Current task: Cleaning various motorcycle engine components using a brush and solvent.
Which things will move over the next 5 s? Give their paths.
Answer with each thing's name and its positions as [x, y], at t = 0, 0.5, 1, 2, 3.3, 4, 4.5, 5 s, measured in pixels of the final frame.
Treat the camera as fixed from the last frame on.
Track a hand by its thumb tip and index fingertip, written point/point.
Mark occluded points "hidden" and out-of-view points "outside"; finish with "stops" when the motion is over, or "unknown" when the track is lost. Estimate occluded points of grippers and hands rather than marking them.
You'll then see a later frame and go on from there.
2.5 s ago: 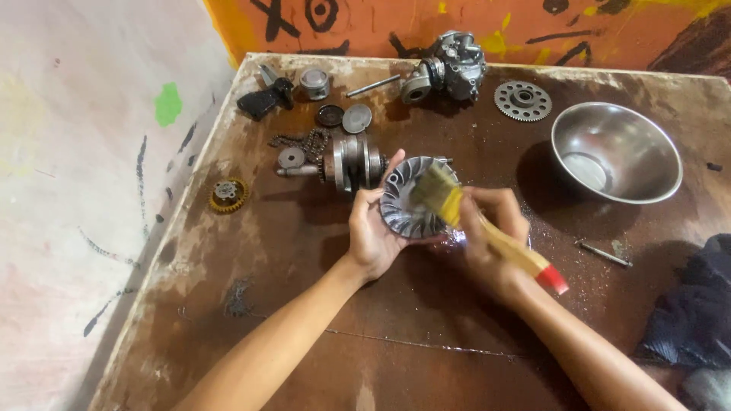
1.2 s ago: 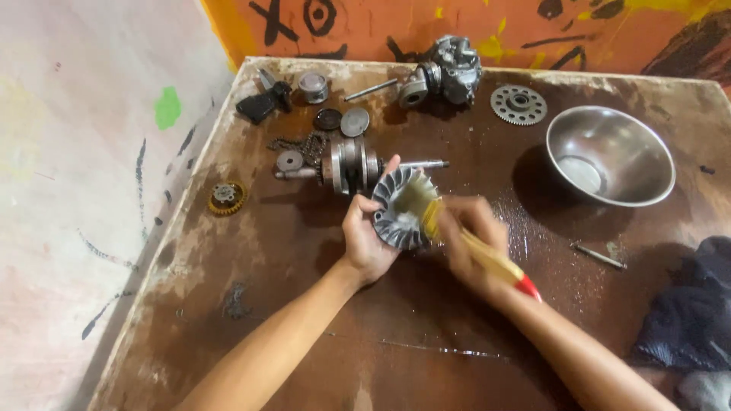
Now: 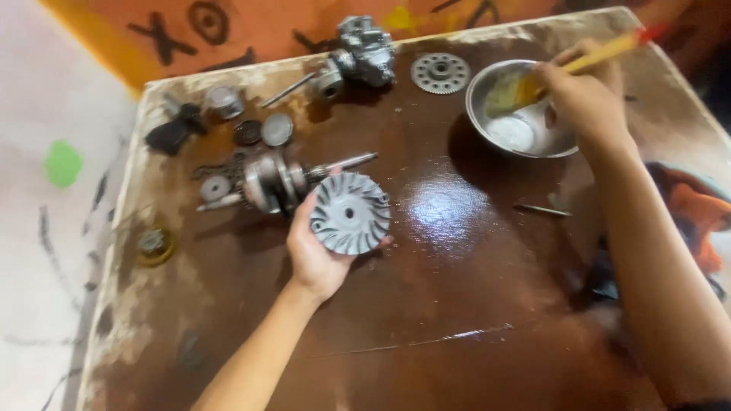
finned metal pulley disc: [349, 213] [339, 212] [339, 216] [335, 213] [344, 207] [349, 198] [342, 193] [342, 197]
red-tipped wooden paintbrush: [571, 66] [403, 237] [407, 234] [403, 241] [408, 233] [403, 248] [405, 232] [410, 217]
left hand: [311, 194]/[343, 166] [300, 196]/[326, 162] [299, 205]/[326, 165] [297, 213]/[322, 164] [298, 199]/[321, 167] [314, 211]/[345, 210] [314, 211]/[351, 199] [299, 199]/[322, 163]
right hand: [533, 77]/[543, 73] [361, 217]/[366, 204] [363, 219]/[368, 205] [362, 221]/[366, 210] [371, 213]/[369, 201] [376, 216]/[372, 205] [373, 212]/[371, 189] [378, 204]/[384, 195]

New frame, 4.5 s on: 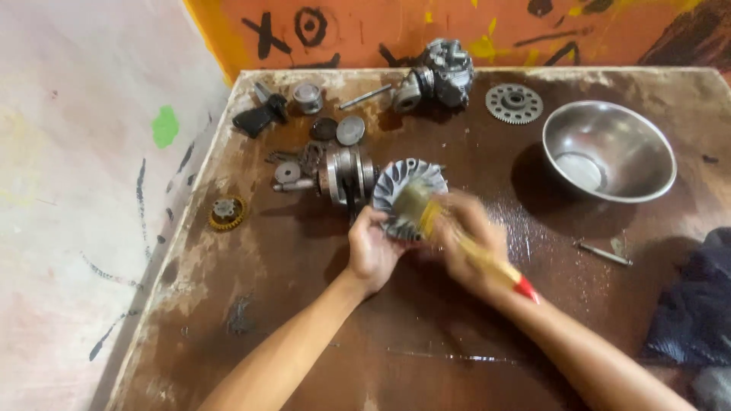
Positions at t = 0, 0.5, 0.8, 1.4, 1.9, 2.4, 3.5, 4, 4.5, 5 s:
red-tipped wooden paintbrush: [468, 245] [475, 233] [466, 245] [464, 259] [456, 262] [459, 253] [471, 243] [475, 246] [481, 238] [473, 241]
left hand: [380, 209]/[416, 206] [376, 194]/[399, 166] [374, 203]/[414, 196] [378, 217]/[403, 223] [372, 209]/[393, 175] [376, 202]/[410, 190] [364, 191]/[416, 190] [369, 199]/[404, 173] [367, 196]/[418, 193] [380, 210]/[414, 192]
right hand: [441, 221]/[442, 199] [446, 214]/[453, 207] [440, 222]/[448, 210] [441, 223]/[447, 213] [435, 225]/[443, 215] [438, 218]/[443, 205] [439, 221]/[440, 210] [442, 218]/[441, 207] [445, 218]/[446, 208] [440, 217]/[443, 201]

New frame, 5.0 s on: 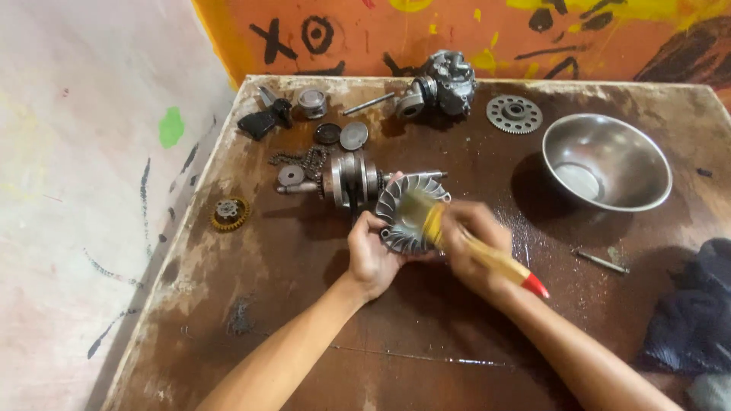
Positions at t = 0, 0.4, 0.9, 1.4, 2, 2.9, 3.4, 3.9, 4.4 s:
red-tipped wooden paintbrush: [472, 245] [461, 247] [467, 238] [467, 237] [454, 270] [466, 232] [473, 228] [470, 239] [470, 243]
left hand: [380, 214]/[414, 197] [378, 195]/[405, 175] [380, 213]/[417, 209] [377, 208]/[397, 170] [375, 203]/[398, 173] [381, 215]/[402, 180] [375, 205]/[394, 169] [376, 214]/[398, 173] [380, 217]/[392, 173]
right hand: [439, 221]/[443, 206] [437, 225]/[441, 208] [440, 224]/[444, 209] [438, 225]/[441, 209] [432, 233]/[434, 221] [436, 221]/[439, 204] [441, 213]/[440, 200] [435, 220]/[435, 200] [441, 216]/[441, 199]

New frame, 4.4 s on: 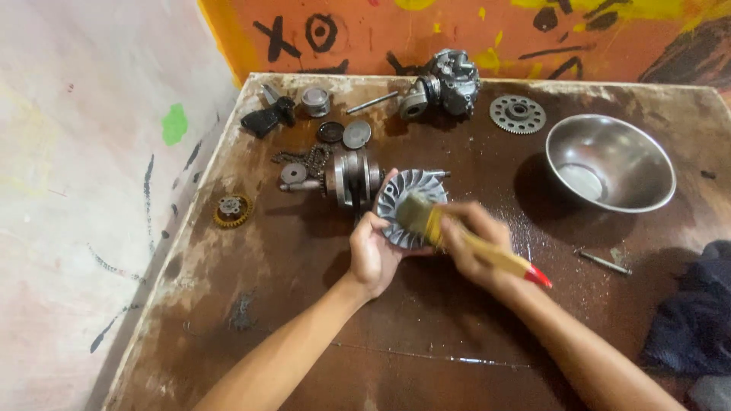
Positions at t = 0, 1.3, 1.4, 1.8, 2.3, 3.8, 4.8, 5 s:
red-tipped wooden paintbrush: [472, 243] [458, 251] [464, 233] [456, 255] [453, 260] [456, 253] [457, 270] [459, 247]
left hand: [381, 216]/[394, 172] [371, 212]/[413, 199] [369, 194]/[400, 172] [377, 212]/[395, 174] [368, 193]/[409, 198] [386, 215]/[396, 172] [378, 205]/[404, 177] [381, 201]/[409, 194]
right hand: [443, 216]/[443, 199] [430, 228]/[432, 205] [433, 223]/[438, 203] [433, 226]/[446, 212] [432, 225]/[444, 212] [437, 223]/[444, 209] [438, 231]/[441, 222] [432, 231]/[437, 222]

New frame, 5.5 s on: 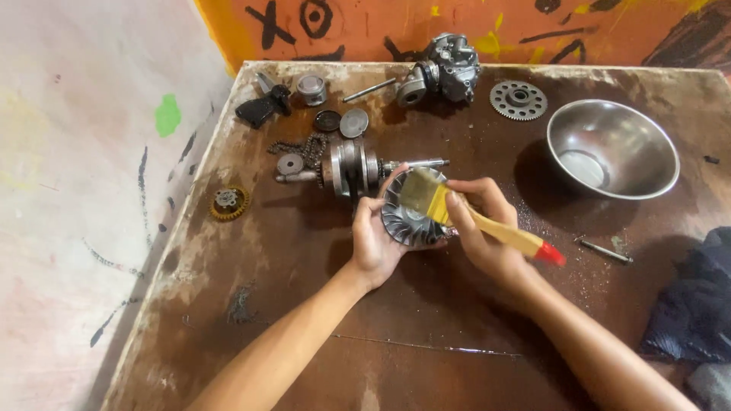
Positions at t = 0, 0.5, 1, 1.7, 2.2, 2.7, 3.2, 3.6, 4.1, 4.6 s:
red-tipped wooden paintbrush: [480, 221] [670, 140] [593, 145] [476, 219] [476, 224] [480, 222] [484, 220] [465, 250] [459, 261] [476, 240]
left hand: [378, 196]/[406, 166] [404, 191]/[431, 189] [375, 182]/[419, 179] [379, 190]/[404, 161] [377, 192]/[404, 160] [373, 198]/[398, 161] [384, 204]/[398, 161] [368, 189]/[398, 159] [371, 217]/[394, 229] [372, 190]/[414, 176]
right hand: [449, 204]/[451, 194] [639, 136]/[654, 132] [549, 129]/[544, 130] [442, 201]/[441, 192] [441, 207]/[436, 195] [444, 204]/[439, 196] [447, 202]/[442, 192] [438, 216]/[430, 203] [434, 228]/[425, 218] [445, 206]/[439, 195]

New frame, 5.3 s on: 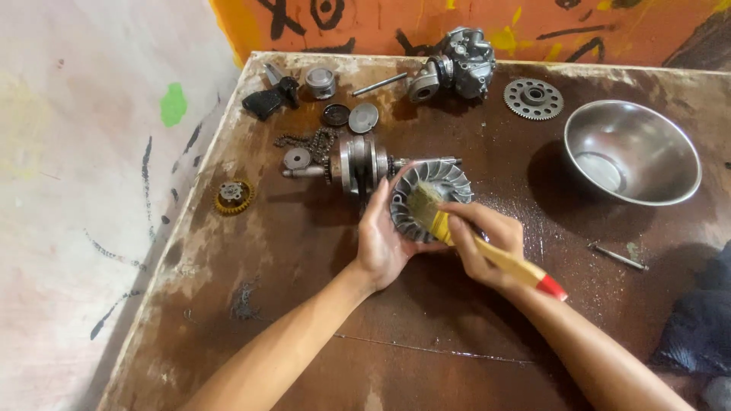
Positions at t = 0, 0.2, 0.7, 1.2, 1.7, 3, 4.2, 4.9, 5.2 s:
finned metal pulley disc: [431, 201] [433, 195] [427, 196] [427, 198] [424, 197] [421, 201] [440, 211] [415, 153] [362, 68]
red-tipped wooden paintbrush: [484, 248] [482, 245] [480, 245] [488, 234] [493, 227] [487, 250] [544, 235] [550, 115] [417, 38]
left hand: [383, 181]/[418, 161] [391, 184]/[412, 155] [381, 180]/[429, 180] [391, 196]/[435, 186] [390, 198]/[433, 185] [393, 208]/[406, 154] [409, 191]/[413, 193] [395, 129]/[395, 122] [347, 45]/[347, 43]
right hand: [461, 207]/[454, 196] [457, 207]/[450, 196] [460, 204]/[453, 194] [461, 201]/[457, 190] [465, 200]/[461, 192] [460, 222]/[446, 212] [493, 207]/[478, 201] [497, 105]/[482, 96] [383, 62]/[395, 54]

